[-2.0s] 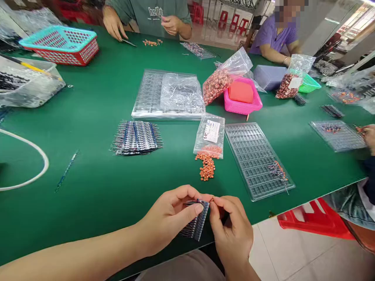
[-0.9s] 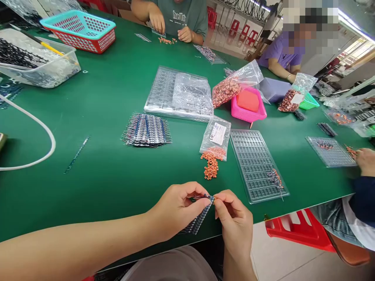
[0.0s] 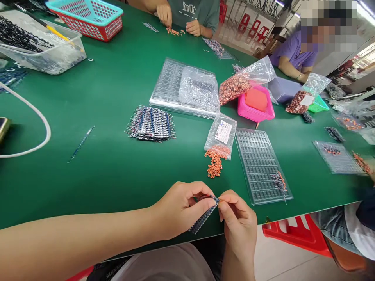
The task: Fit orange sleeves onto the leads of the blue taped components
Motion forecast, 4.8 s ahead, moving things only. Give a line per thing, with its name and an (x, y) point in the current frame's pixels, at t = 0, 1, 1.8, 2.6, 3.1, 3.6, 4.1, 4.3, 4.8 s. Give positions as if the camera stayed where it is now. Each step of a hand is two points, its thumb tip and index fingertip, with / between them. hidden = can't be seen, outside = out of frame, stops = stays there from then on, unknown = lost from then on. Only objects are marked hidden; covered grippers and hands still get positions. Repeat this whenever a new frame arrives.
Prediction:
strip of blue taped components: (202, 215) (199, 222) (199, 224) (199, 227) (198, 229) (201, 219) (202, 217) (203, 218) (208, 224)
small orange sleeve: (219, 201) (218, 207) (217, 210) (217, 213) (217, 213) (218, 202) (220, 199) (220, 202) (223, 205)
left hand: (214, 201)/(214, 208) (214, 204)/(210, 213) (214, 208)/(210, 217) (215, 210)/(211, 221) (214, 211)/(211, 223) (217, 200)/(214, 209) (217, 204)/(215, 206) (218, 205)/(214, 211) (220, 216)/(216, 218)
right hand: (220, 202)/(219, 203) (220, 208)/(216, 206) (218, 212)/(216, 208) (216, 214)/(217, 212) (216, 212)/(217, 210) (219, 204)/(217, 201) (221, 200)/(220, 198) (222, 202)/(220, 202) (227, 204)/(221, 204)

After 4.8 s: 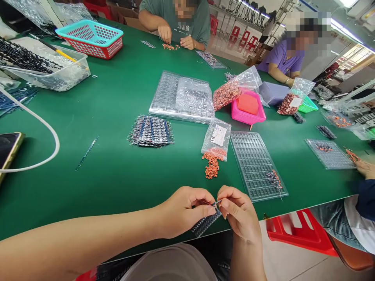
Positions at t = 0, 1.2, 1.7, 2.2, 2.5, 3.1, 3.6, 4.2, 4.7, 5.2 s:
strip of blue taped components: (206, 220) (196, 212) (195, 213) (196, 211) stops
small orange sleeve: (219, 202) (279, 175) hidden hidden hidden hidden hidden hidden hidden hidden
small orange sleeve: hidden hidden hidden (215, 177) (216, 182) (213, 187) (213, 187) (213, 186) (213, 186) (212, 191)
left hand: (217, 211)/(214, 214) (214, 194)/(208, 202) (211, 197)/(206, 201) (210, 197)/(206, 200) stops
right hand: (223, 201)/(218, 202) (283, 179)/(279, 176) (220, 182)/(217, 176) (218, 178)/(215, 178) (219, 183)/(217, 186) (221, 188)/(217, 188) (222, 191)/(216, 192) (221, 191)/(214, 189) (217, 191)/(213, 188) (216, 187)/(213, 191)

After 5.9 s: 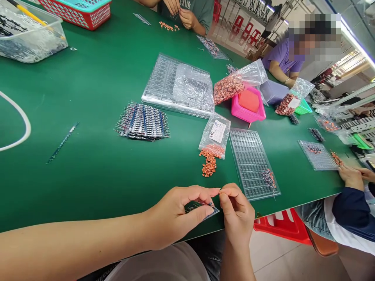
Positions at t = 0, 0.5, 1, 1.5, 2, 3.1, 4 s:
left hand: (211, 210)/(211, 214) (211, 209)/(211, 211) (216, 197)/(209, 201) (210, 208)/(211, 212) (207, 211)/(213, 214) (208, 205)/(212, 208) (205, 205)/(210, 208)

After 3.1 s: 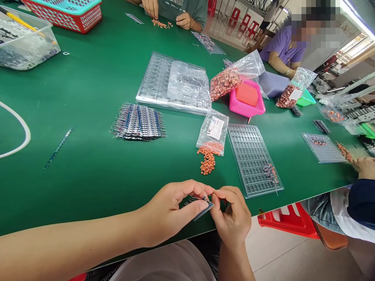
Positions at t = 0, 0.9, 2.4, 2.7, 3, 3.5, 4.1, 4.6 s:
left hand: (206, 203)/(209, 206) (202, 204)/(207, 206) (203, 207)/(210, 214) (203, 210)/(213, 215) (203, 208)/(212, 213) stops

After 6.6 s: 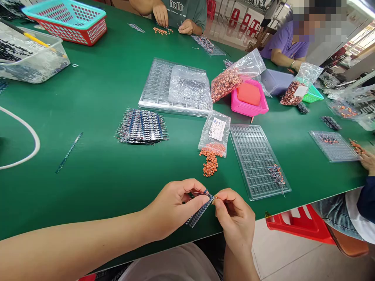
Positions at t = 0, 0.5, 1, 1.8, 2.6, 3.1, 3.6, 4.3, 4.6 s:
strip of blue taped components: (199, 208) (199, 208) (199, 208) (198, 215) (197, 217) (196, 221) (197, 220) (200, 215) (200, 209)
small orange sleeve: (215, 198) (214, 200) (214, 200) (216, 200) (214, 205) (214, 209) (215, 211) (214, 208) (215, 203)
left hand: (211, 198)/(208, 203) (210, 198)/(208, 203) (211, 197)/(209, 203) (210, 198)/(209, 203) (210, 203)/(206, 212) (210, 207)/(204, 215) (210, 209)/(204, 219) (209, 206)/(206, 217) (210, 199)/(209, 208)
right hand: (216, 199)/(215, 202) (216, 200)/(214, 202) (216, 200)/(214, 203) (217, 201)/(216, 201) (215, 207)/(214, 205) (214, 210)/(213, 208) (214, 212)/(213, 210) (214, 208)/(213, 210) (217, 205)/(215, 203)

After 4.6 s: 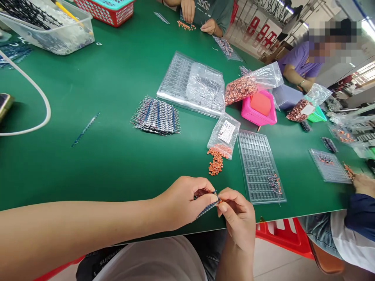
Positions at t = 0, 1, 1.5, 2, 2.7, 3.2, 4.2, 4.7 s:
strip of blue taped components: (206, 205) (208, 210) (205, 206) (201, 202) (197, 194) stops
small orange sleeve: (219, 201) (223, 203) (224, 200) (285, 180) hidden hidden hidden hidden
left hand: (217, 196)/(214, 204) (218, 204)/(215, 211) (217, 197)/(211, 204) (217, 190)/(209, 197) (213, 179)/(205, 183) stops
right hand: (220, 204)/(219, 201) (225, 205)/(222, 205) (228, 203)/(224, 204) (291, 181)/(286, 180) (223, 179)/(218, 174) (225, 185)/(217, 181) (227, 187)/(218, 183) (220, 186)/(216, 180)

